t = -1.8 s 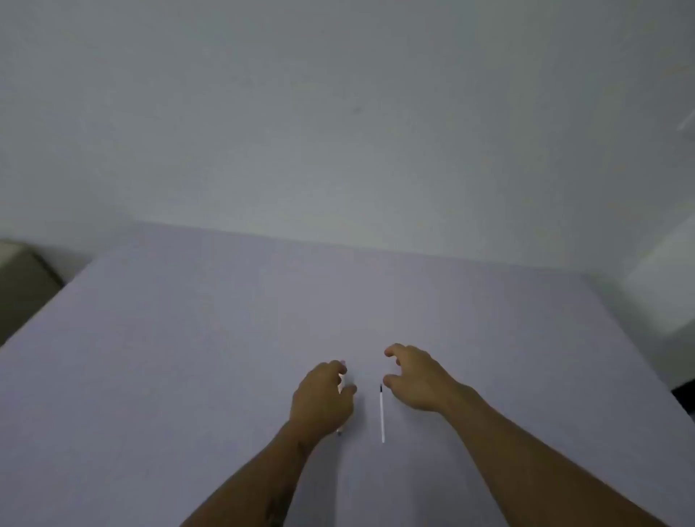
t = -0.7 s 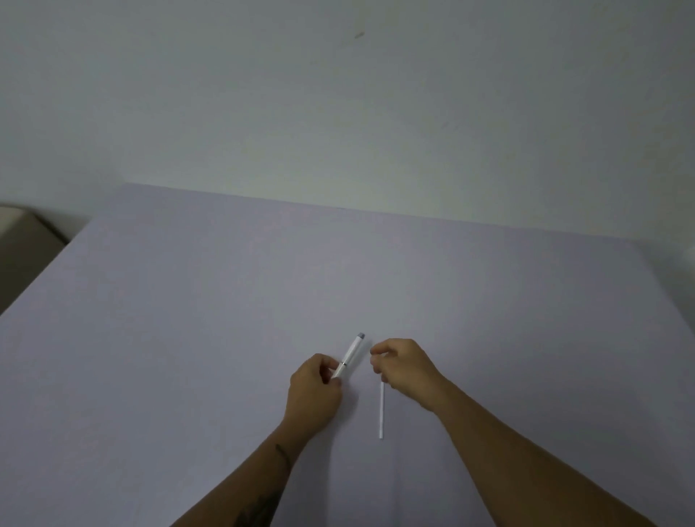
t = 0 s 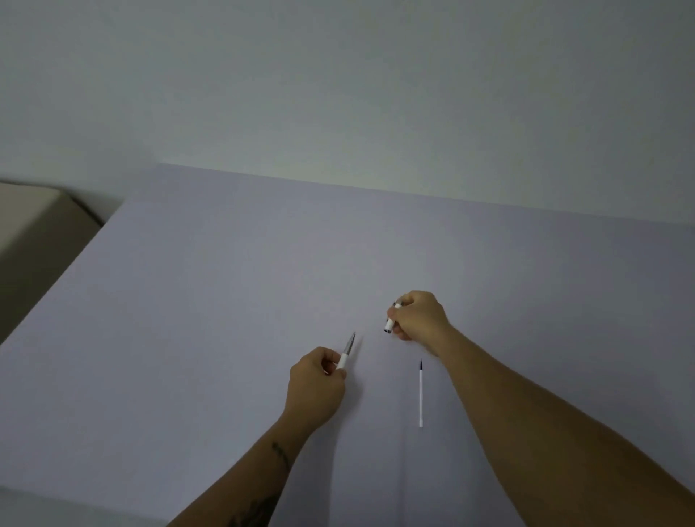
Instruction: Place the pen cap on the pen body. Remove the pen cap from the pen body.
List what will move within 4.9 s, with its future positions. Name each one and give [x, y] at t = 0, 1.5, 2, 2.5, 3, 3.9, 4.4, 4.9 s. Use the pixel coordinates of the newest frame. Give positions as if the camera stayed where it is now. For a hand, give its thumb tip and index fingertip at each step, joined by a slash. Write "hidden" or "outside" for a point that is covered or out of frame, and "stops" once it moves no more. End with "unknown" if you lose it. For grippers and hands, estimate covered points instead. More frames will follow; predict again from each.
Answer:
white pen body: [341, 364] [389, 374] [397, 380] [392, 384] [387, 394] [381, 394] [378, 400] [378, 401]
white pen cap with clip: [392, 319] [377, 336] stops
silver pen tip section: [350, 343] [406, 353] [411, 361] [406, 361] [405, 351] [402, 354] [400, 359] [400, 362]
left hand: [339, 368]/[342, 362] [390, 377]/[390, 372] [392, 379]/[396, 378] [386, 386]/[391, 384] [390, 380]/[394, 377] [386, 381]/[390, 378] [382, 388]/[386, 384] [382, 391]/[386, 389]
right hand: [396, 317]/[392, 319] [404, 352]/[400, 360] [410, 351]/[406, 361] [407, 357]/[398, 357] [403, 348]/[396, 350] [407, 355]/[391, 353] [405, 361]/[389, 359] [404, 363]/[391, 364]

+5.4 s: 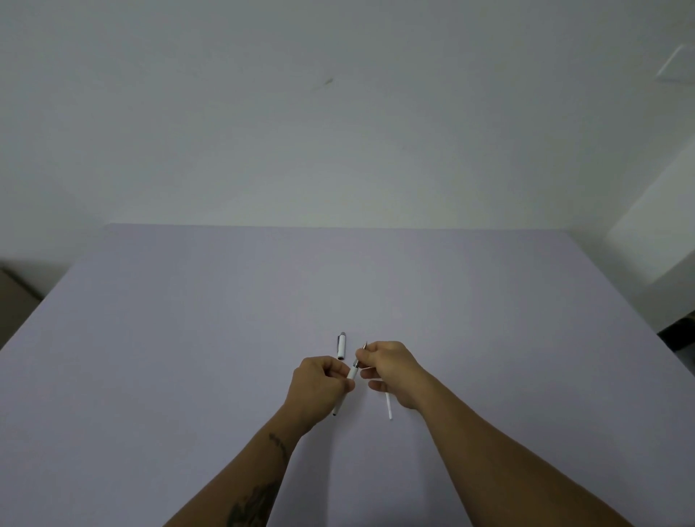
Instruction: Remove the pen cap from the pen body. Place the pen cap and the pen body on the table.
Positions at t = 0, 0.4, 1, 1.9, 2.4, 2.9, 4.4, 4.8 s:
white pen body: [346, 389] [343, 389] [346, 386] [351, 375] [346, 360] [339, 381] [356, 381] [357, 381]
silver pen tip section: [361, 355] [356, 357] [361, 354] [365, 351] [373, 337] hidden [369, 356] [369, 356]
clear ink cartridge with black ink: hidden hidden hidden hidden [353, 341] [345, 363] [405, 386] hidden
left hand: [349, 383]/[351, 377] [344, 383]/[347, 379] [348, 380]/[350, 375] [346, 377]/[354, 373] [345, 362]/[347, 360] [335, 383]/[342, 382] [355, 384]/[357, 383] [356, 384]/[358, 382]
right hand: [361, 354]/[355, 360] [353, 356]/[350, 361] [361, 355]/[354, 358] [371, 350]/[357, 350] [378, 329]/[375, 339] [370, 351]/[366, 347] [403, 367]/[404, 366] [394, 378]/[394, 379]

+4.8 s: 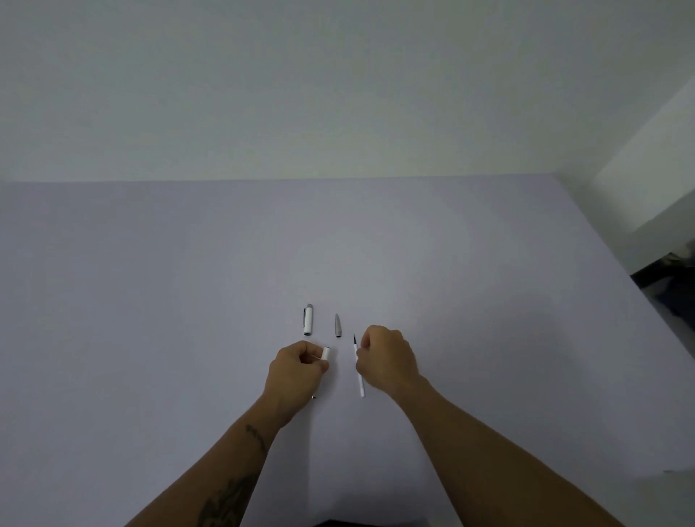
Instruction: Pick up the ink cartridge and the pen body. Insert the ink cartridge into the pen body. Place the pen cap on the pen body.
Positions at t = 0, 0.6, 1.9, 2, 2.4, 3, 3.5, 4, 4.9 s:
white pen body: [324, 358] [306, 366] [317, 348] [316, 346] [307, 344] [305, 349] [306, 356] [302, 359] [303, 353]
white ink cartridge: [358, 367] [351, 371] [325, 324] [322, 322] [312, 323] [308, 336] [312, 337] [309, 341] hidden
silver pen tip section: [338, 326] [338, 326] [338, 326] [338, 326] [338, 326] [331, 316] [325, 306] [322, 320] [314, 333]
left hand: [323, 361]/[325, 359] [308, 371]/[307, 368] [317, 351]/[317, 346] [315, 349]/[316, 345] [306, 347]/[306, 345] [305, 352]/[306, 351] [305, 361]/[306, 360] [301, 365]/[303, 363] [300, 358]/[305, 355]
right hand: [366, 351]/[367, 350] [351, 366]/[355, 364] [326, 315]/[326, 323] [322, 327]/[323, 333] [348, 317]/[338, 308] [343, 326]/[346, 324] [332, 307]/[327, 306] [330, 321]/[323, 321] [313, 329]/[318, 333]

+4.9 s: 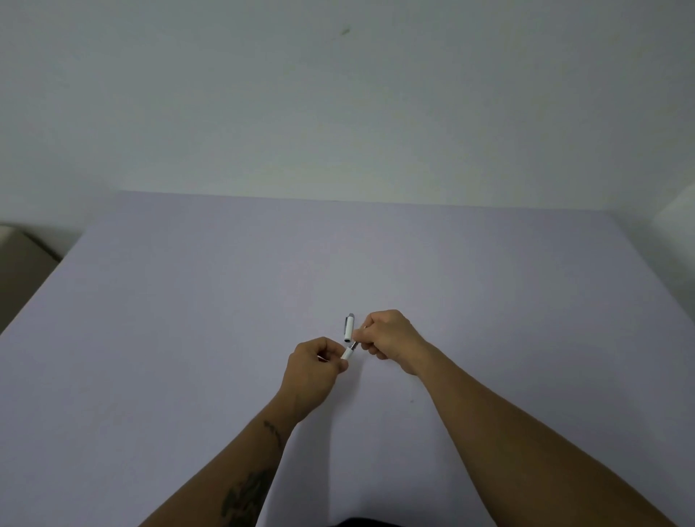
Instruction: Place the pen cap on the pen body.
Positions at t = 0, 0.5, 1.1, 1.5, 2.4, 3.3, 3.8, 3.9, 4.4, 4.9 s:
white pen body: [345, 356] [345, 357] [350, 353] [348, 347] [343, 350] [328, 364] [333, 364] [333, 364] [334, 352] [354, 343]
silver pen tip section: [356, 341] [359, 339] [361, 339] [359, 330] [352, 330] [339, 334] [342, 336] [342, 336] [343, 330] [364, 323]
left hand: [342, 361]/[347, 359] [343, 363]/[348, 360] [348, 359]/[351, 356] [346, 352]/[349, 349] [341, 355]/[347, 353] [329, 360]/[334, 358] [332, 358]/[335, 356] [333, 358]/[336, 357] [332, 354]/[334, 352] [351, 347]/[354, 346]
right hand: [357, 335]/[361, 339] [364, 341]/[354, 338] [364, 331]/[358, 333] [352, 324]/[355, 331] [344, 323]/[344, 329] [339, 326]/[339, 330] [338, 327]/[344, 334] [336, 326]/[345, 334] [336, 326]/[338, 331] [354, 319]/[357, 329]

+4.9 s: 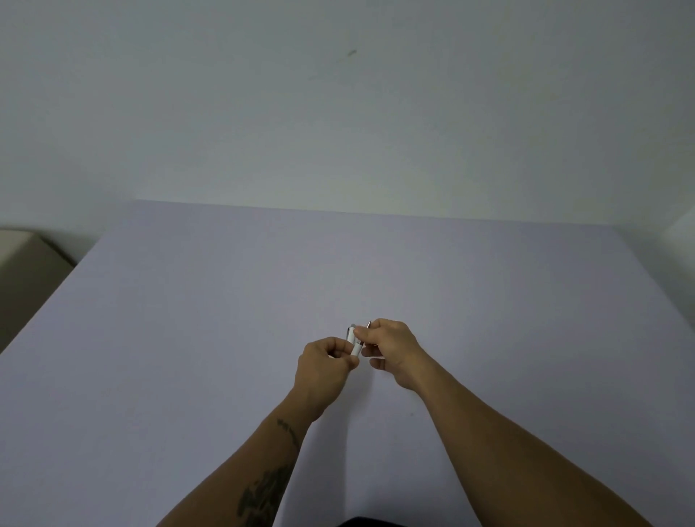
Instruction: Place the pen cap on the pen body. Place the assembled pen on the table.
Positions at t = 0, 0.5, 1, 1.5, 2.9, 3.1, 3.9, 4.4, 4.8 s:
white pen body: [355, 353] [350, 350] [342, 351] [338, 349] [325, 364] [324, 368] [318, 362] [328, 358] [330, 349]
white pen cap with clip: [351, 335] [351, 335] [351, 335] [351, 335] [351, 335] [353, 326] [339, 307] [342, 326] [341, 319]
silver pen tip section: [365, 334] [358, 328] [349, 330] [347, 330] [326, 336] [327, 340] [325, 338] hidden hidden
left hand: [352, 357]/[355, 355] [349, 353]/[353, 352] [341, 353]/[346, 352] [337, 352]/[340, 349] [322, 363]/[329, 363] [323, 365]/[328, 362] [318, 371]/[323, 360] [328, 369]/[330, 358] [330, 360]/[327, 347]
right hand: [356, 329]/[358, 339] [356, 330]/[347, 332] [351, 330]/[340, 332] [339, 326]/[347, 334] [366, 329]/[370, 325] [352, 327]/[361, 326] [342, 313]/[338, 316] [343, 330]/[339, 334] [344, 321]/[340, 328]

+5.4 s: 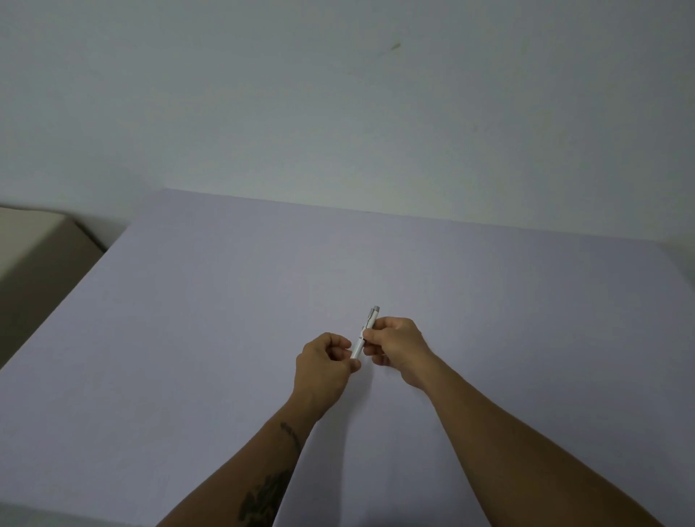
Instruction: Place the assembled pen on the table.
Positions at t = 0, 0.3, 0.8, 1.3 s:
white pen body: [356, 350] [373, 358] [377, 410] [375, 405]
white pen cap with clip: [370, 321] [381, 311] [366, 355] [366, 355]
left hand: [358, 363]/[352, 349] [346, 357]/[344, 345] [330, 384]/[325, 346] [325, 377]/[323, 341]
right hand: [367, 333]/[363, 335] [379, 326]/[377, 322] [373, 373]/[373, 365] [375, 366]/[384, 359]

